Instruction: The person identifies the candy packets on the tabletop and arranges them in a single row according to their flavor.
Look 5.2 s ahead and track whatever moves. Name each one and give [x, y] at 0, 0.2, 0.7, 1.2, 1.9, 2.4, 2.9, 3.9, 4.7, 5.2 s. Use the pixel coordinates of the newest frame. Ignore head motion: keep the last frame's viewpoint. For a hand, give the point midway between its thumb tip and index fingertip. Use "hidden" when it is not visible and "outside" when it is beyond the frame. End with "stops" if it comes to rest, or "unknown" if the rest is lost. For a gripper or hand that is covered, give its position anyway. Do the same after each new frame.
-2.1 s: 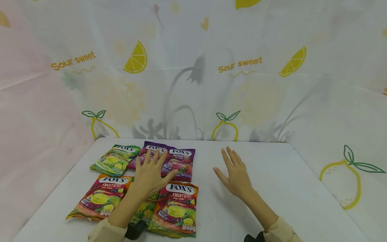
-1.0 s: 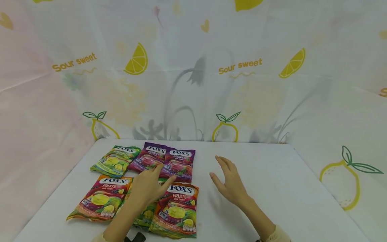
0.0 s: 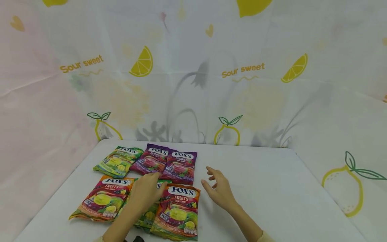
purple Fox's berries candy packet: [180, 167] [180, 167] [180, 167] [180, 167] [181, 166] [180, 166] [181, 166] [181, 165] [186, 163] [193, 162]
left hand: [161, 181] [160, 179] [161, 176] [163, 175] [162, 177] [162, 177] [164, 176] [164, 174] [171, 173] [178, 173]
right hand: [200, 175] [199, 174] [198, 171] [195, 174] [188, 180] [188, 179] [189, 178] [189, 174] [196, 171] [202, 170]

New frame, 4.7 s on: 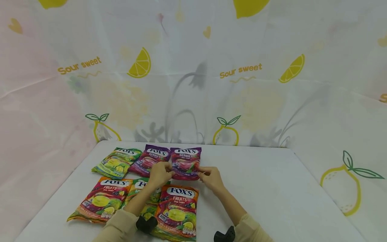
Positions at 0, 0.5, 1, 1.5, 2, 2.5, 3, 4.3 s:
purple Fox's berries candy packet: [184, 163] [191, 163] [199, 162] [206, 162] [214, 162] [220, 161] [226, 162] [237, 162]
left hand: [170, 174] [176, 174] [185, 173] [193, 173] [201, 173] [208, 172] [213, 172] [225, 172]
right hand: [194, 172] [201, 171] [209, 170] [217, 171] [226, 170] [232, 170] [238, 170] [249, 171]

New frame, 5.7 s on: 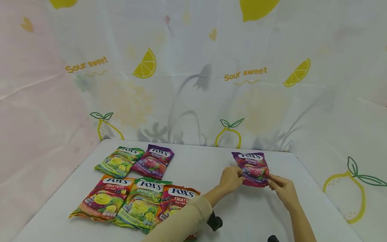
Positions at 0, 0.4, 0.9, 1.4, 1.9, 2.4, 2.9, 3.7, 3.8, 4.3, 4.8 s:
purple Fox's berries candy packet: [253, 169] [257, 169] [260, 168] [262, 167] [263, 168] [263, 169] [262, 172] [263, 174] stops
left hand: [241, 178] [246, 178] [249, 178] [250, 176] [251, 177] [251, 177] [252, 181] [254, 190] [254, 190] unknown
right hand: [265, 178] [271, 178] [274, 177] [276, 176] [276, 177] [276, 176] [276, 177] [278, 183] [279, 185] [279, 192] [281, 191]

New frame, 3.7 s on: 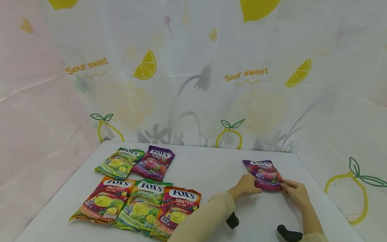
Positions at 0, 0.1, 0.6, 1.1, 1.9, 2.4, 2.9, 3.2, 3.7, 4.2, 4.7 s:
right hand: [280, 184] [280, 186] [281, 193] [283, 192] [264, 183] [258, 185] [252, 185] [249, 185] [242, 186] [236, 187] [229, 189]

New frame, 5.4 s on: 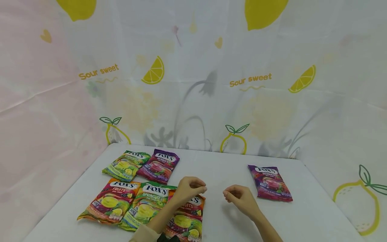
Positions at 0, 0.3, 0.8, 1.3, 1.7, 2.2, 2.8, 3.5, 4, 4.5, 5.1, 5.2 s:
left hand: [203, 189] [200, 188] [192, 188] [186, 185] [180, 186] [174, 186] [169, 185] [166, 183] [163, 181] [159, 179] [152, 175] [151, 175]
right hand: [221, 194] [216, 193] [209, 191] [201, 190] [195, 188] [189, 188] [182, 188] [179, 185] [176, 181] [173, 180] [169, 179] [169, 180]

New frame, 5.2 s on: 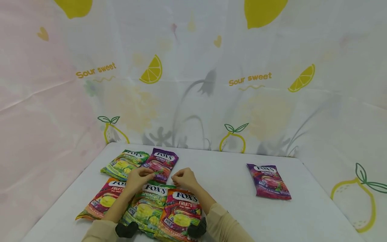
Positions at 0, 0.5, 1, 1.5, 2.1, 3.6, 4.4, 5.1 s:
purple Fox's berries candy packet: [158, 165] [158, 165] [160, 164] [159, 165] [160, 164] [165, 164] [170, 165] [176, 164]
left hand: [150, 175] [146, 173] [141, 174] [138, 172] [138, 175] [146, 171] [152, 174] [158, 174]
right hand: [168, 179] [166, 181] [163, 182] [161, 181] [163, 177] [170, 171] [175, 172] [182, 171]

